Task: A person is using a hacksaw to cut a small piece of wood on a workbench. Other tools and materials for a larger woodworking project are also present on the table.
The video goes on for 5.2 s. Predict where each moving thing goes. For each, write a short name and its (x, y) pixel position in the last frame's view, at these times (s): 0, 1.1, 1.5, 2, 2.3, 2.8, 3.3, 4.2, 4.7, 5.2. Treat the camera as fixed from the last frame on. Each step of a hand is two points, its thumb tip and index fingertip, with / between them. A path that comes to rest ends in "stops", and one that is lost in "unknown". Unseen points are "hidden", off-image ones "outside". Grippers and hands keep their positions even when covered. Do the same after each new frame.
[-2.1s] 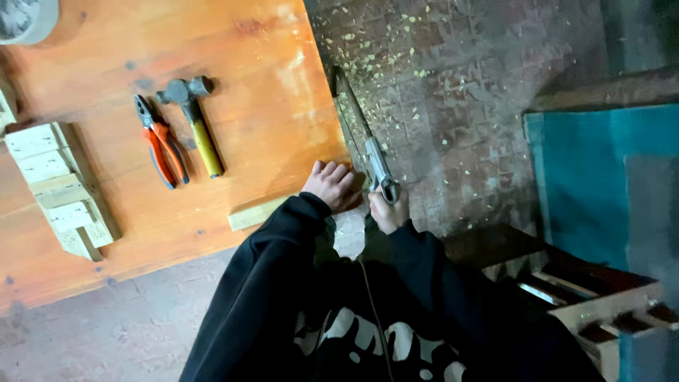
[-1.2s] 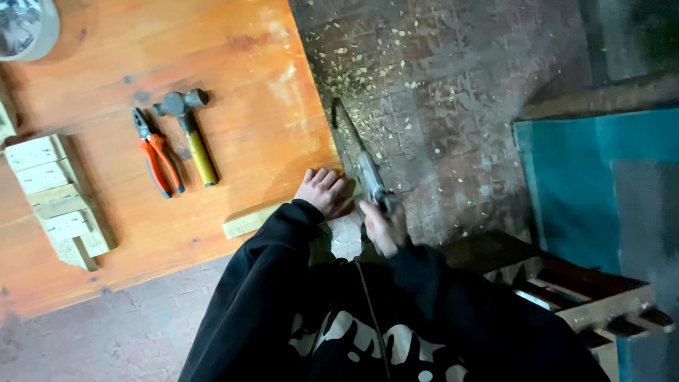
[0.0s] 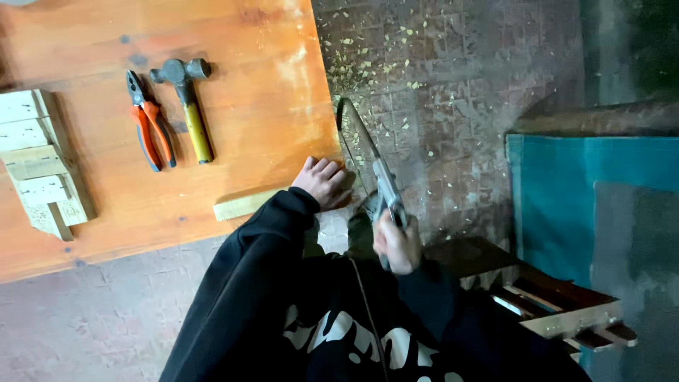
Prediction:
hacksaw with gray metal handle: (377, 168) (359, 136) (375, 176) (367, 147) (380, 177) (361, 138) (362, 144) (359, 138) (378, 182) (361, 142)
right hand: (381, 212)/(383, 240) (355, 177)/(363, 190) (387, 240)/(377, 239) (366, 196)/(375, 209) (386, 241)/(389, 257) (356, 171)/(361, 187) (361, 189)/(366, 201) (357, 180)/(367, 185) (382, 246)/(382, 247) (381, 183)/(368, 196)

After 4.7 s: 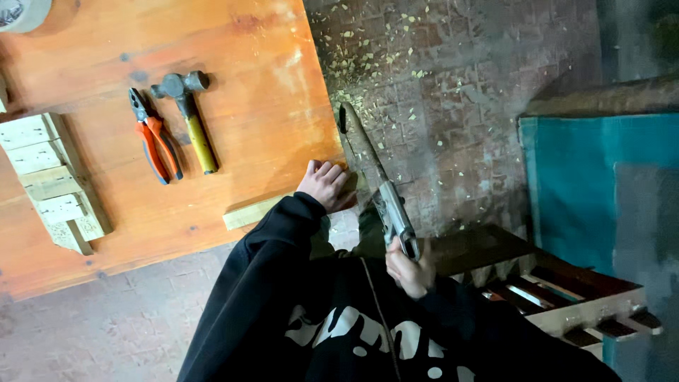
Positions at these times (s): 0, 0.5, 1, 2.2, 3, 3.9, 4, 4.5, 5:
hacksaw with gray metal handle: (382, 184) (364, 142) (388, 188) (388, 191) (387, 188) (379, 172) (380, 176) (370, 151) (366, 142)
right hand: (389, 249)/(389, 249) (387, 182)/(375, 196) (393, 250)/(402, 267) (391, 257)/(397, 275) (390, 243)/(388, 252) (376, 226)/(388, 247) (378, 230)/(388, 250) (370, 203)/(378, 209) (368, 187)/(371, 200)

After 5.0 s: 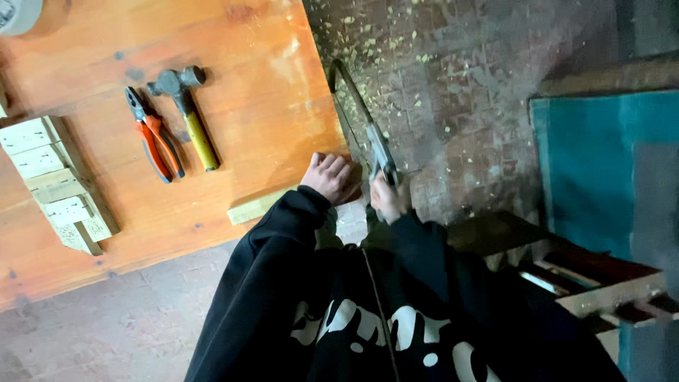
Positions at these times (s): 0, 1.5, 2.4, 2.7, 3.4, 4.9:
hacksaw with gray metal handle: (369, 129) (369, 130) (376, 143) (376, 147) (379, 154) (396, 176)
right hand: (373, 176)/(376, 190) (369, 179)/(382, 190) (376, 197)/(382, 203) (380, 202)/(387, 211) (380, 211)/(384, 220) (400, 241)/(401, 247)

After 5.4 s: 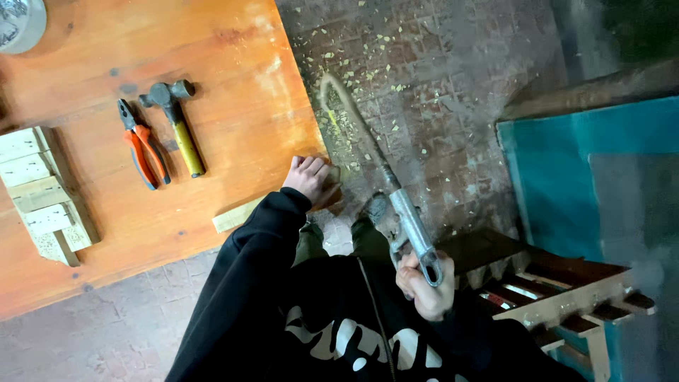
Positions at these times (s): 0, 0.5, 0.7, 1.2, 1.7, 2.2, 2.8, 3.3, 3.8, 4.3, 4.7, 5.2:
hacksaw with gray metal handle: (392, 190) (407, 187) (412, 182) (396, 179) (372, 173) (368, 172) (355, 161) (354, 157) (355, 158) (356, 159) (350, 155) (354, 163)
right hand: (402, 268)/(408, 278) (412, 259)/(417, 268) (417, 252)/(422, 261) (402, 243)/(407, 249) (382, 235)/(385, 232) (375, 231)/(378, 233) (356, 220)/(361, 230) (358, 213)/(361, 223) (360, 213)/(366, 226) (361, 214)/(372, 226) (356, 218)/(363, 221) (359, 221)/(364, 229)

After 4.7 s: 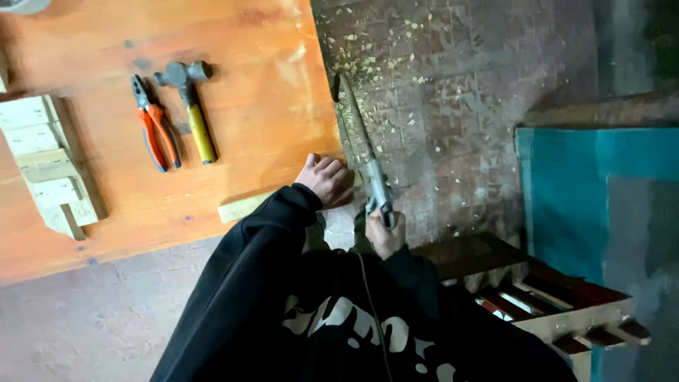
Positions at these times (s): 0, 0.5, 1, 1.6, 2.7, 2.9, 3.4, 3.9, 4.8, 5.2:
hacksaw with gray metal handle: (368, 158) (372, 167) (376, 168) (361, 137) (391, 173) (385, 171) (383, 175) (386, 189) (373, 167) (373, 176)
right hand: (367, 223)/(374, 228) (371, 228)/(375, 237) (407, 222)/(390, 236) (356, 186)/(361, 199) (393, 240)/(397, 241) (384, 234)/(389, 246) (383, 237)/(386, 246) (386, 252)/(389, 266) (369, 235)/(380, 240) (374, 243)/(384, 249)

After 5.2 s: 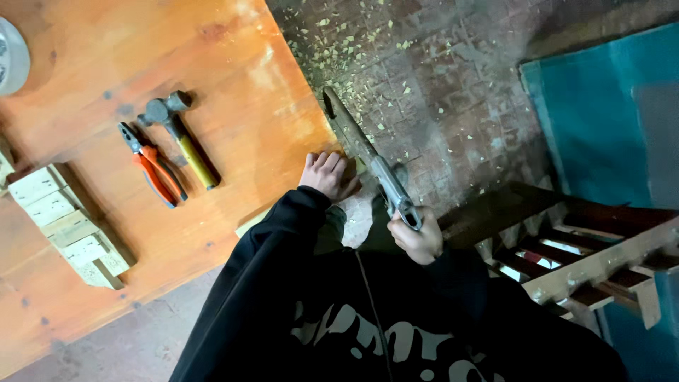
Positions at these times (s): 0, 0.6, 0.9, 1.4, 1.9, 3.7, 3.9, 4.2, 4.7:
hacksaw with gray metal handle: (375, 162) (376, 150) (366, 142) (366, 140) (366, 139) (383, 169) (360, 132) (366, 142) (360, 133)
right hand: (391, 229)/(403, 232) (405, 204)/(406, 213) (390, 186)/(395, 199) (388, 185)/(393, 193) (376, 202)/(383, 208) (395, 233)/(402, 242) (412, 198)/(405, 199) (383, 184)/(389, 188) (368, 176)/(380, 189)

